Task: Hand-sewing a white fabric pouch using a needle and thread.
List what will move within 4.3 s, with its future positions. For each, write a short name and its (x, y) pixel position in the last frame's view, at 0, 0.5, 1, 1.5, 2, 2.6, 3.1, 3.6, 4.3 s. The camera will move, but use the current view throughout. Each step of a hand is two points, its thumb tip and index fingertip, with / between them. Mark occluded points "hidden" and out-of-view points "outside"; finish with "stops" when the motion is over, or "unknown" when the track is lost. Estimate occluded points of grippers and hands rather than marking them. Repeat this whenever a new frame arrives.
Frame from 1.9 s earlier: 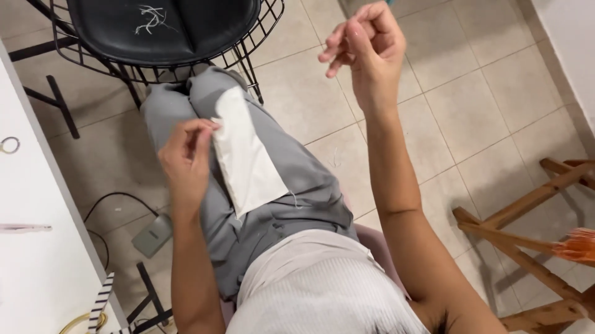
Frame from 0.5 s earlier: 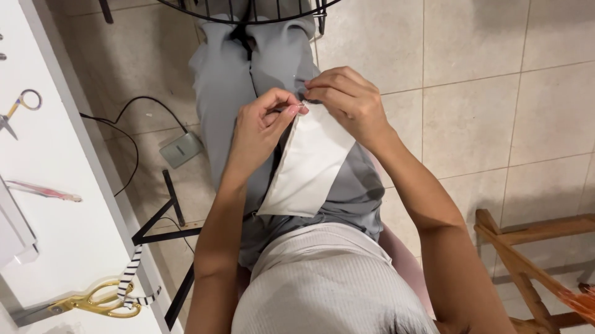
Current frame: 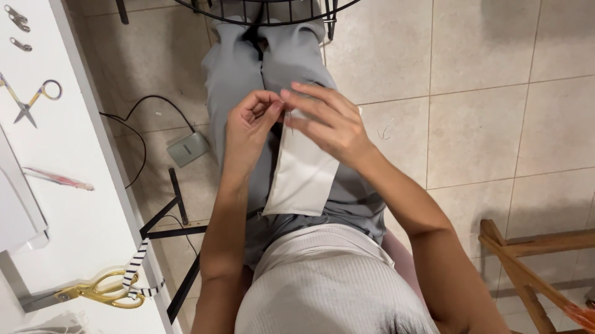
white fabric pouch: (305, 167) (304, 155) (302, 164) (303, 158) (302, 161) (302, 165) (302, 165) (305, 171) (307, 161)
sewing needle with thread: (284, 106) (379, 224) (289, 113) (308, 114) (314, 111) (297, 107) (279, 106) (284, 117) (326, 103)
left hand: (281, 104)/(283, 103) (276, 102)/(277, 103) (284, 106)/(283, 107) (273, 94)/(272, 98) (277, 100)/(277, 114) (279, 98)/(282, 112) (280, 108)/(279, 95) (280, 106)/(282, 104) (283, 107)/(283, 107)
right hand: (293, 122)/(292, 125) (386, 219)/(384, 221) (289, 119)/(292, 113) (318, 118)/(307, 114) (319, 110)/(310, 116) (302, 101)/(294, 115) (303, 100)/(293, 114) (283, 140)/(283, 144) (332, 101)/(330, 104)

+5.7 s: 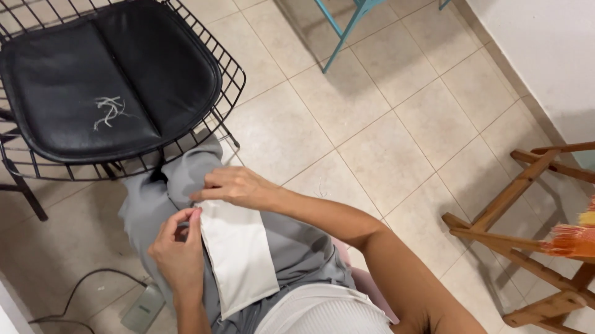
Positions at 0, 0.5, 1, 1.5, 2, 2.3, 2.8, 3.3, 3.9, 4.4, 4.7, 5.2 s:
white fabric pouch: (238, 250) (236, 248) (236, 252) (231, 243) (224, 239) (219, 240) (218, 239) (221, 244) (221, 240) (228, 246) stops
sewing needle with thread: (195, 201) (199, 196) (191, 205) (204, 219) (219, 235) (229, 245) stops
left hand: (197, 213)/(193, 211) (196, 214)/(193, 210) (191, 211)/(190, 208) (182, 205)/(182, 202) (184, 199)/(185, 200) (184, 201)/(184, 202) (169, 201)/(176, 210) (182, 198)/(188, 205) (183, 205)/(180, 205) (189, 206)/(190, 201) (196, 211)/(194, 206) (184, 211)/(185, 210)
right hand: (210, 194)/(195, 194) (208, 195)/(201, 192) (201, 214)/(196, 208) (258, 252)/(260, 248) (203, 219)/(206, 208) (190, 206)/(195, 204) (211, 194)/(220, 198) (192, 201)/(197, 208) (200, 186)/(202, 195) (190, 231)/(191, 230) (189, 205)/(193, 212) (258, 173)/(255, 170)

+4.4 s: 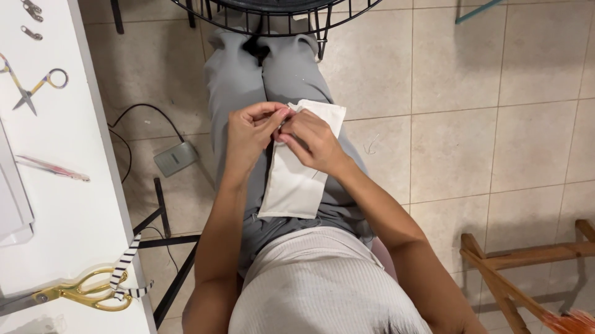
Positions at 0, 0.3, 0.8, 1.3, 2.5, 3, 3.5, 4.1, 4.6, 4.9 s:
white fabric pouch: (298, 167) (298, 167) (298, 168) (300, 168) (299, 176) (297, 175) (299, 169) (301, 180) (304, 168) (304, 166)
left hand: (284, 109)/(285, 105) (285, 118)/(285, 112) (277, 111)/(277, 112) (275, 112)/(276, 112) (279, 119)/(278, 117) (271, 113)/(273, 110) (276, 110)/(277, 110) (279, 114)/(280, 113) (281, 105)/(279, 105) (273, 103)/(267, 111)
right hand: (280, 134)/(279, 134) (298, 109)/(296, 118) (375, 113)/(374, 109) (463, 60)/(463, 61) (296, 111)/(293, 108) (288, 124)/(286, 119) (357, 205)/(356, 200) (281, 130)/(298, 119) (313, 110)/(305, 122) (322, 93)/(317, 100)

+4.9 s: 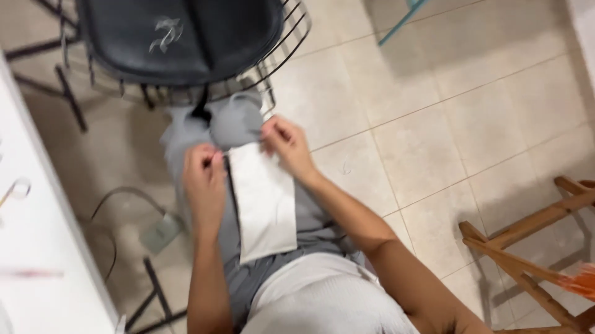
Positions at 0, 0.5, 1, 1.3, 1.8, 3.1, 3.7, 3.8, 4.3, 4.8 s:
white fabric pouch: (263, 201) (259, 194) (256, 196) (248, 200) (255, 195) (261, 186) (258, 187) stops
large gold-handled scissors: hidden outside outside outside outside (301, 188) (273, 168) (273, 168) (273, 169) (268, 168)
left hand: (218, 152)/(215, 161) (226, 144)/(224, 156) (239, 155)/(230, 151) (221, 163)/(224, 166) (189, 212)/(195, 202) (229, 142)/(226, 141) (223, 146)/(227, 145) stops
right hand: (261, 131)/(259, 139) (257, 127)/(260, 135) (248, 144)/(254, 151) (177, 284)/(180, 276) outside (313, 201)/(304, 203) (283, 179)/(287, 192) (283, 179)/(287, 192) (281, 182)/(284, 194) (279, 176)/(282, 193)

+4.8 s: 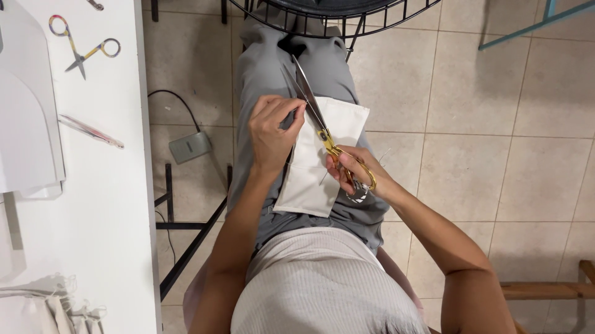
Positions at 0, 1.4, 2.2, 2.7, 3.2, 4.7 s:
sewing needle with thread: (324, 178) (324, 178) (324, 178) (324, 178) (304, 167) hidden
large gold-handled scissors: (326, 139) (349, 134) hidden hidden hidden hidden
left hand: (302, 103)/(305, 103) outside (281, 101)/(282, 101) (299, 148)/(296, 144) (298, 154)/(296, 154) (329, 205)/(341, 197)
right hand: (342, 152)/(333, 169) (332, 162)/(340, 149) (387, 11)/outside (362, 96)/(358, 93) (303, 175)/(301, 154) (362, 162)/(358, 144)

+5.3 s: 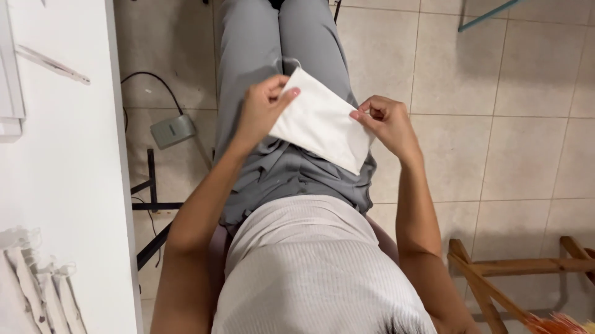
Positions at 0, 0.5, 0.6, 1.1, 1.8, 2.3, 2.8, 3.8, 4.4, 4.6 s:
white fabric pouch: (322, 121) (313, 122) (315, 117) (315, 119) (318, 114) (318, 114) (313, 104) (328, 66) (320, 67) (319, 66)
left hand: (297, 90)/(297, 86) (321, 66)/(325, 52) (329, 60)/(331, 51) (324, 51)/(331, 48) (315, 52)/(312, 55) (320, 47)/(315, 34) (306, 44)/(306, 44) (303, 47)/(301, 52) (292, 63)/(292, 69) (291, 66)/(291, 73)
right hand: (353, 117)/(358, 119) (336, 126)/(339, 130) (332, 111)/(332, 109) (321, 72)/(321, 71) (324, 59)/(325, 63) (321, 62)/(322, 63) (322, 112)/(328, 103) (381, 36)/(368, 28) (303, 45)/(302, 49) (304, 43)/(297, 46)

